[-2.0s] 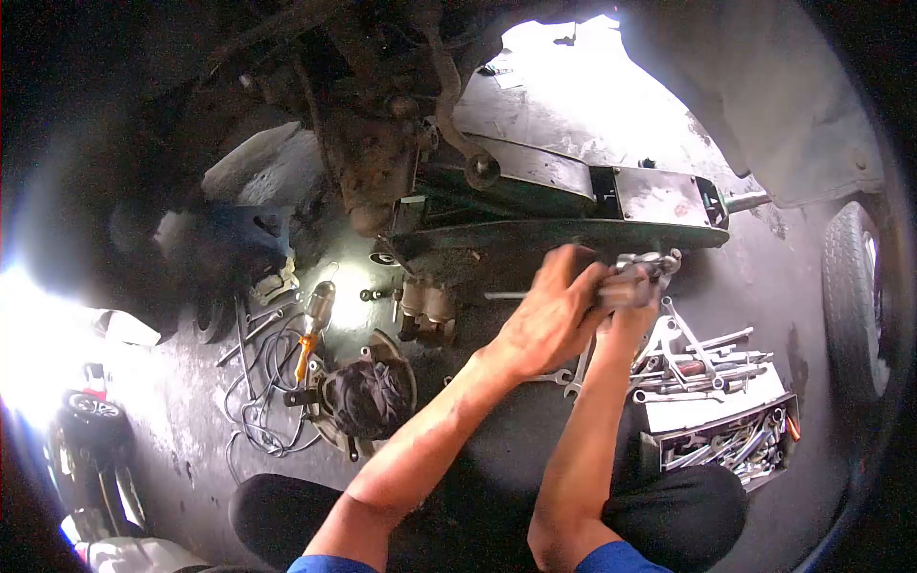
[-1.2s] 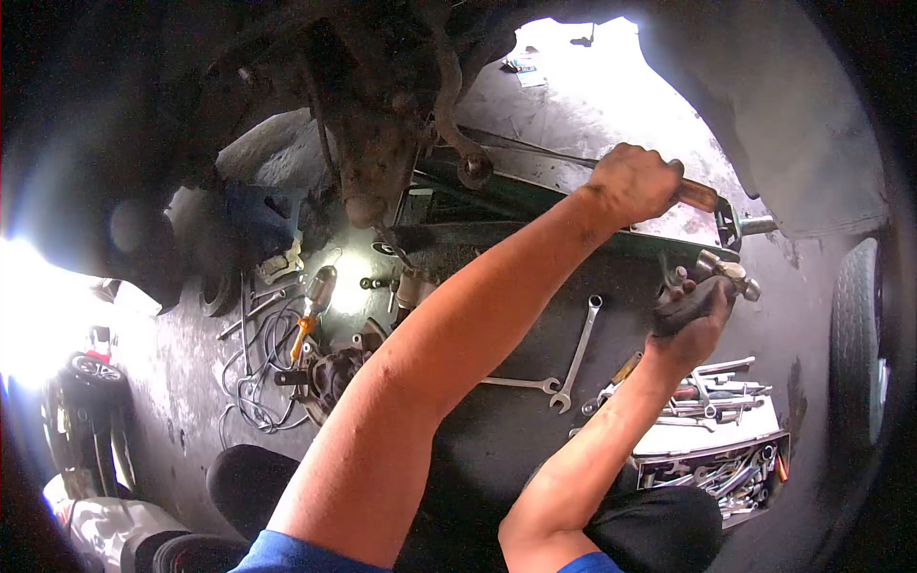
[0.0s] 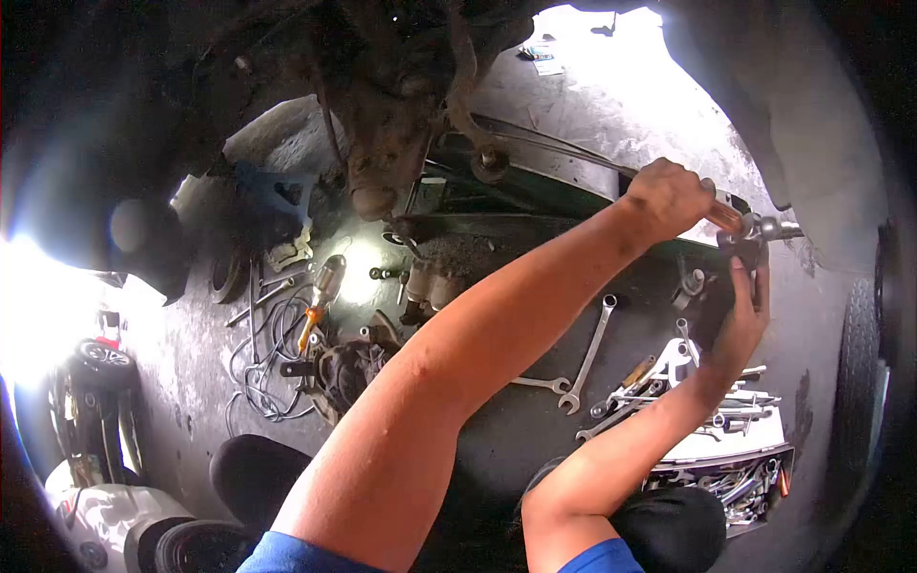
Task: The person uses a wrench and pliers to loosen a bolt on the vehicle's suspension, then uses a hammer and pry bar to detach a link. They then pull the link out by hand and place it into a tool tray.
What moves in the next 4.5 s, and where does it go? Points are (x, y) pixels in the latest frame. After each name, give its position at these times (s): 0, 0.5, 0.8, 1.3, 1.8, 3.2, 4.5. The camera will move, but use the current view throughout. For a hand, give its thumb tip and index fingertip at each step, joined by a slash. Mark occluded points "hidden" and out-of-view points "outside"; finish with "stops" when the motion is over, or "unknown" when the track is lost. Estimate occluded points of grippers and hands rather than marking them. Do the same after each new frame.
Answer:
long wooden-handled screwdriver: (619, 169) (617, 171) (617, 174) (614, 174) (624, 262) (505, 342) (505, 342)
ball-peen hammer with black grip: (745, 258) (742, 278) (738, 286) (732, 280) (608, 316) (505, 306) (505, 306)
left hand: (699, 206)/(693, 194) (690, 206)/(684, 195) (691, 207)/(688, 196) (683, 208)/(679, 199) (667, 270)/(637, 264) (305, 173)/(312, 176) (295, 168)/(307, 165)
right hand: (743, 260)/(760, 237) (743, 262)/(759, 248) (745, 267)/(760, 258) (730, 270)/(743, 254) (599, 282)/(611, 274) (408, 104)/(421, 86) (414, 106)/(431, 84)

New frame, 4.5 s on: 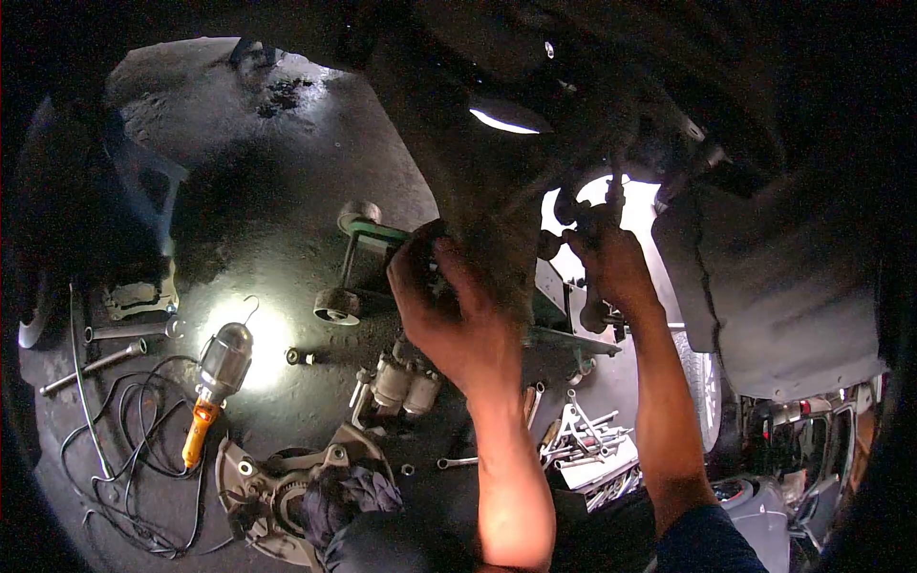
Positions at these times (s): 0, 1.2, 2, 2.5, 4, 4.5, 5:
work lamp with orange handle: (216, 384) (216, 384) (216, 384) (209, 369) (389, 382) (359, 387) (404, 372)
left hand: (439, 245)/(428, 236) (439, 240)/(428, 228) (195, 375)/(183, 357) (196, 427)/(180, 409) (342, 506)/(299, 463) (341, 506)/(296, 468) (386, 500)/(333, 461)
right hand: (573, 235)/(586, 217) (526, 402)/(532, 397) (687, 352)/(686, 334) (751, 132)/(760, 97) (530, 401)/(533, 398) (550, 432)/(555, 431) (585, 435)/(588, 443)

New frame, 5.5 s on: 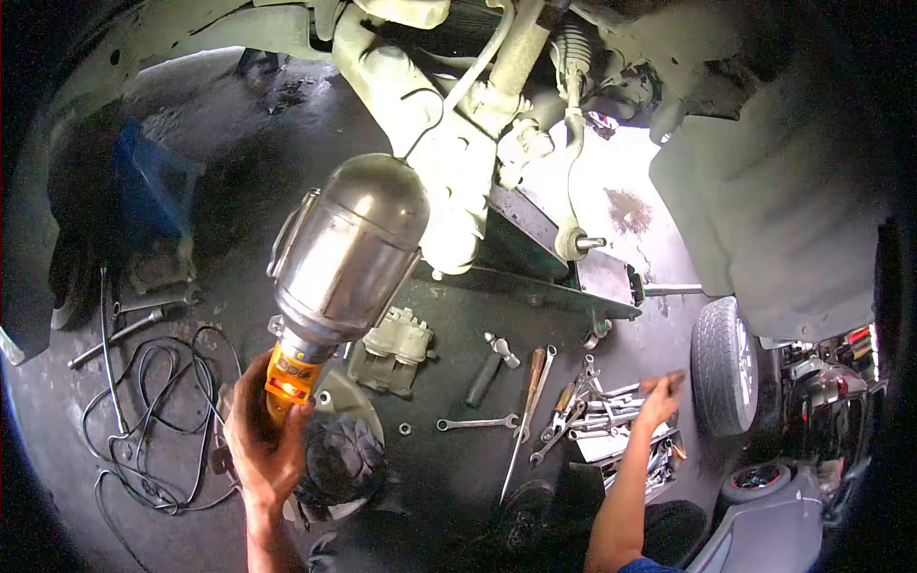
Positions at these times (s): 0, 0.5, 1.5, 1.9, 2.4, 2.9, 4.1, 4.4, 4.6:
work lamp with orange handle: (337, 279) (357, 257) (356, 212) (398, 210) (428, 213) (446, 215) (438, 215) (411, 204) (423, 204)
screwdriver with red-orange handle: (652, 384) (609, 302) (499, 203) (493, 204) hidden hidden hidden hidden (488, 163)
left hand: (299, 400)/(266, 357) (309, 394)/(273, 346) (269, 459)/(182, 375) (299, 450)/(219, 368) (344, 452)/(242, 371) (354, 450)/(264, 365) (360, 443)/(277, 364) (338, 454)/(246, 373) (352, 437)/(263, 360)
right hand: (666, 374)/(664, 377) (632, 349)/(599, 328) (496, 216)/(475, 210) (490, 203)/(463, 190) (393, 189)/(365, 179) (398, 192)/(366, 176) (411, 166)/(372, 145) (401, 166)/(363, 146) (448, 169)/(409, 148)

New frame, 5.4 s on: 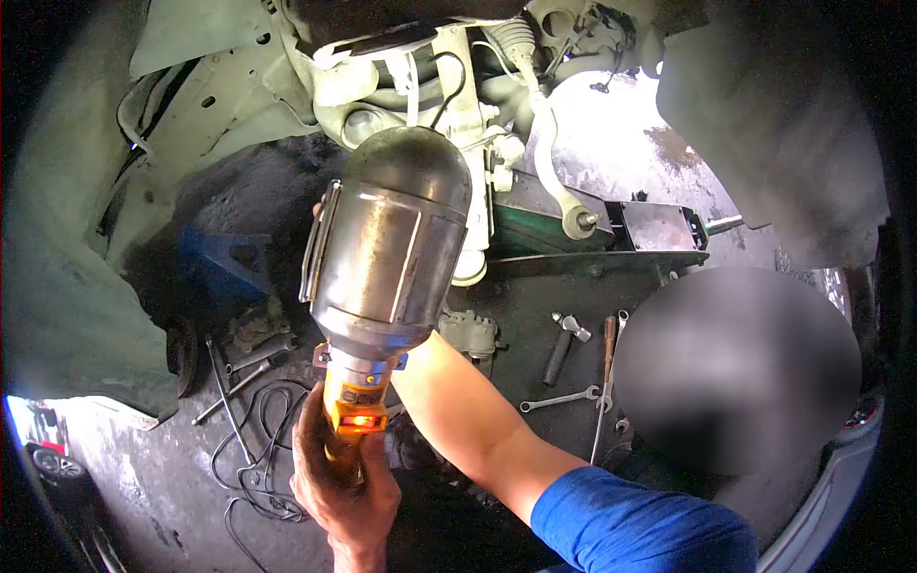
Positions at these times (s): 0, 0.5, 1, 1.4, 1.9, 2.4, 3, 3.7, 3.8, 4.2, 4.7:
work lamp with orange handle: (383, 275) (382, 274) (378, 275) (371, 278) (362, 280) (371, 281) (372, 276) (369, 280) (366, 281) (360, 285) (353, 279)
left hand: (373, 427)/(316, 390) (373, 425)/(315, 390) (369, 424)/(312, 390) (368, 420)/(309, 386) (359, 423)/(310, 389) (365, 424)/(310, 391) (365, 417)/(312, 382) (366, 418)/(307, 386) (363, 420)/(307, 387) (357, 423)/(303, 388) (347, 413)/(295, 379)

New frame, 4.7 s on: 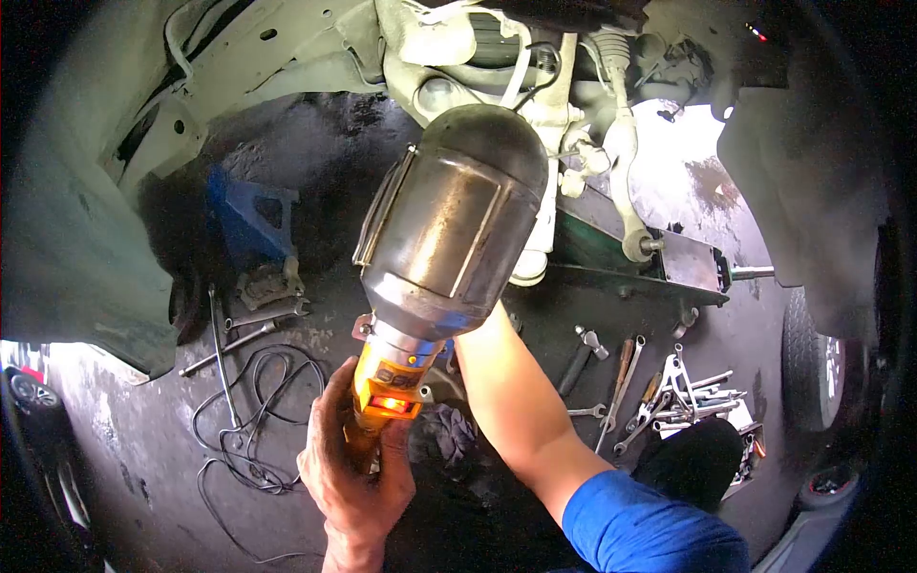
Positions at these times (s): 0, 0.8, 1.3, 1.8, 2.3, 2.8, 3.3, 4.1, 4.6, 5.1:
work lamp with orange handle: (437, 258) (471, 276) (490, 274) (521, 240) (509, 237) (517, 249) (482, 265) (448, 270) (456, 264) (486, 265)
screwdriver with red-orange handle: hidden (634, 278) (753, 128) (667, 100) (631, 99) (656, 118) (654, 218) (584, 252) (566, 219) (565, 205)
left hand: (402, 411)/(345, 364) (436, 425)/(380, 380) (445, 417)/(397, 370) (478, 376)/(440, 328) (469, 365)/(428, 316) (468, 396)/(429, 345) (445, 407)/(394, 364) (412, 413)/(362, 368) (423, 409)/(371, 363) (443, 407)/(400, 361)
right hand: (470, 190)/(439, 182) (633, 286)/(606, 274) (790, 156)/(787, 154) (708, 62)/(699, 62) (656, 50)/(649, 55) (675, 67)/(669, 78) (662, 246)/(656, 229) (580, 278)/(579, 258) (552, 232)/(568, 217) (546, 199)/(541, 190)

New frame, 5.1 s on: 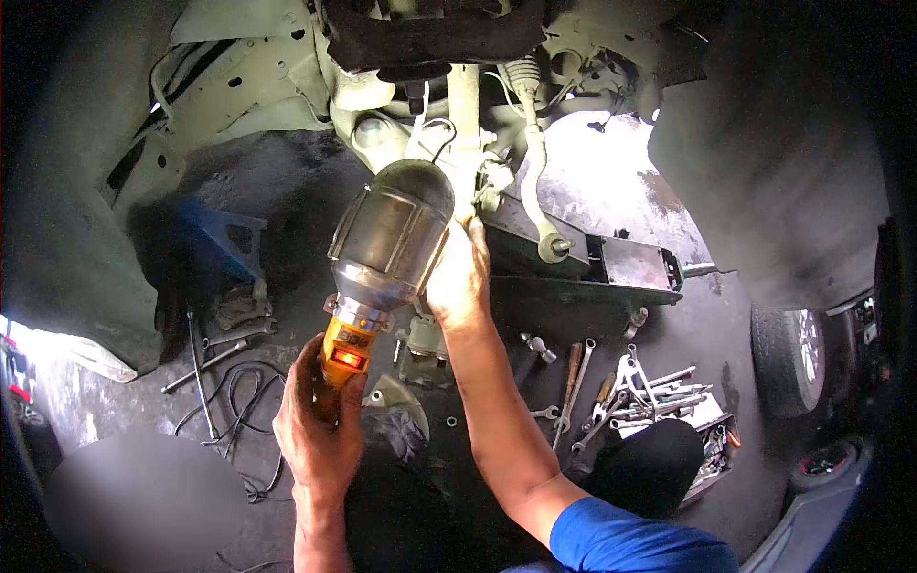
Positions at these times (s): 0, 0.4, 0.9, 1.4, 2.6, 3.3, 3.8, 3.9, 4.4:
work lamp with orange handle: (381, 266) (375, 264) (373, 263) (371, 261) (376, 276) (385, 284) (369, 289) (371, 289) (364, 298)
screwdriver with red-orange handle: (468, 218) (476, 218) (473, 221) (485, 225) (489, 237) (477, 271) (477, 268) (470, 267) (464, 273)
right hand: (450, 214)/(447, 207) (460, 217)/(457, 222) (466, 235)/(460, 226) (471, 234)/(468, 229) (476, 268)/(495, 235) (468, 287)/(477, 282) (467, 282)/(476, 282) (456, 282)/(466, 281) (440, 283)/(454, 274)

